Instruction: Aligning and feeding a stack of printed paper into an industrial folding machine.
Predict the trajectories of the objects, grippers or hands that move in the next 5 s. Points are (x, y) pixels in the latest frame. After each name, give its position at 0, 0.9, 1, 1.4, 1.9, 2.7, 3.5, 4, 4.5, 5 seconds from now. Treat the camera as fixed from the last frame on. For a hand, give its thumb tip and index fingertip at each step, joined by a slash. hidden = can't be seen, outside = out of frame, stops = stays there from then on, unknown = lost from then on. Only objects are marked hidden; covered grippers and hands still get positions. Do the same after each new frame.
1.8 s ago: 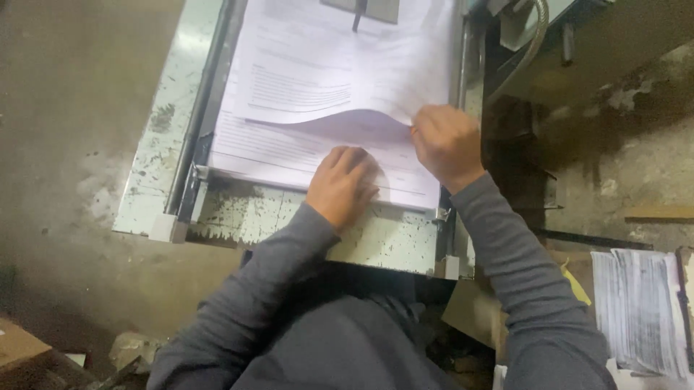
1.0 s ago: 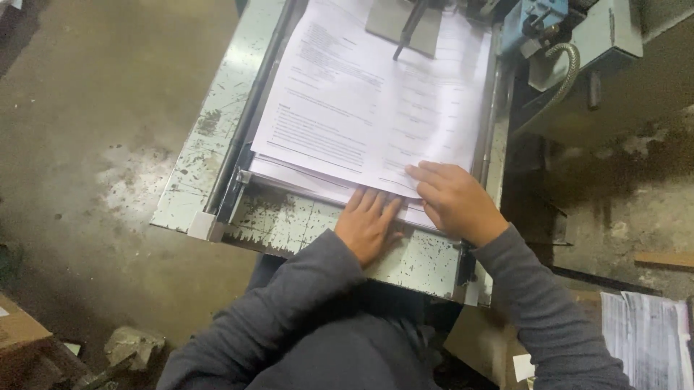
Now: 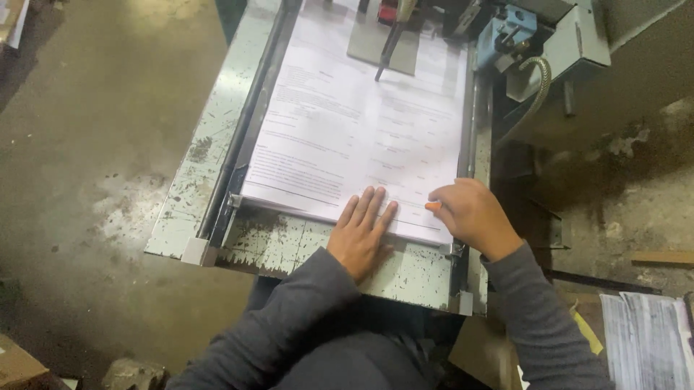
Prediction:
stack of printed paper sheets: (363, 125) (365, 133) (365, 133) (361, 135) (359, 137) (360, 139) stops
left hand: (392, 246)/(396, 205) (397, 225)/(391, 206) (398, 228)/(389, 206) (385, 224)/(392, 203) (391, 224)/(388, 208) stops
right hand: (432, 206)/(432, 200) (429, 227)/(438, 218) (430, 221)/(438, 215) (429, 223)/(435, 214) (428, 227)/(436, 217) (430, 231)/(435, 217) (434, 227)/(430, 215) (432, 226)/(433, 220) (434, 227)/(432, 216) (430, 219)/(435, 215)

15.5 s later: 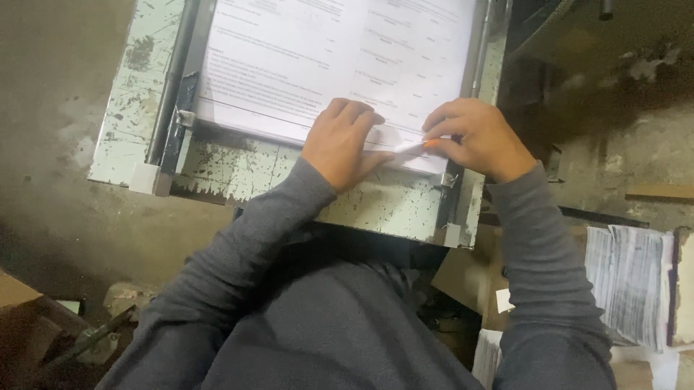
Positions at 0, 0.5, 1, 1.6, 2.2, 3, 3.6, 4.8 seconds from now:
left hand: (386, 153)/(378, 124) (376, 148)/(379, 124) (389, 155)/(378, 124) (374, 149)/(375, 121) (376, 148)/(376, 120) (387, 156)/(376, 125) (372, 148)/(373, 122) (376, 149)/(378, 121)

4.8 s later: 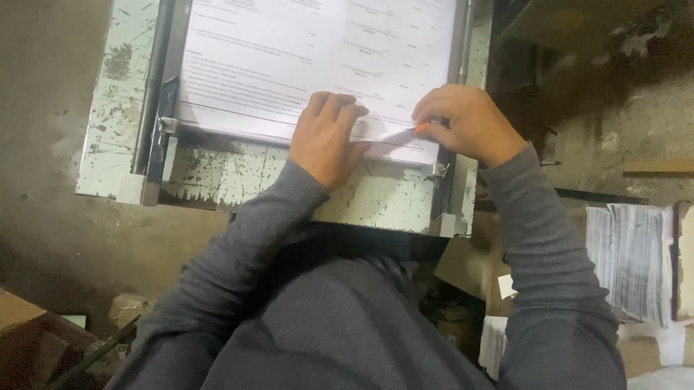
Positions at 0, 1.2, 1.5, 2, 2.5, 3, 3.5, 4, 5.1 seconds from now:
left hand: (364, 143)/(362, 114) (369, 142)/(365, 113) (369, 139)/(366, 117) (370, 141)/(368, 111) (368, 143)/(366, 114) (378, 146)/(366, 115) (370, 143)/(370, 113) stops
right hand: (413, 130)/(417, 126) (412, 144)/(417, 136) (415, 128)/(417, 128) (412, 150)/(418, 138) (416, 134)/(419, 123) (407, 137)/(416, 128) (414, 157)/(418, 142) (418, 136)/(422, 128) (413, 143)/(417, 134)

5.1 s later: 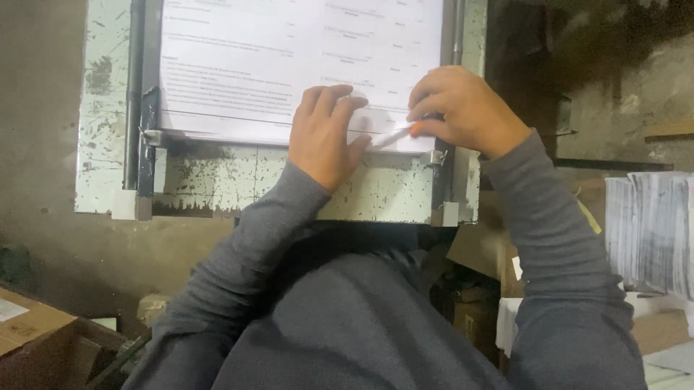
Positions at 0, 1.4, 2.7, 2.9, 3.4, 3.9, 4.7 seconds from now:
stack of printed paper sheets: (300, 38) (300, 31) (299, 29) (301, 29) (298, 28) (298, 30) (294, 5)
left hand: (365, 133)/(360, 102) (373, 145)/(357, 114) (366, 143)/(357, 113) (363, 143)/(354, 123) (364, 145)/(353, 129) (359, 136)/(356, 120) (356, 134)/(348, 120)
right hand: (407, 133)/(410, 124) (405, 130)/(412, 125) (409, 125)/(410, 122) (414, 149)/(408, 118) (406, 127)/(405, 119) (414, 139)/(412, 120) (403, 123)/(401, 114)

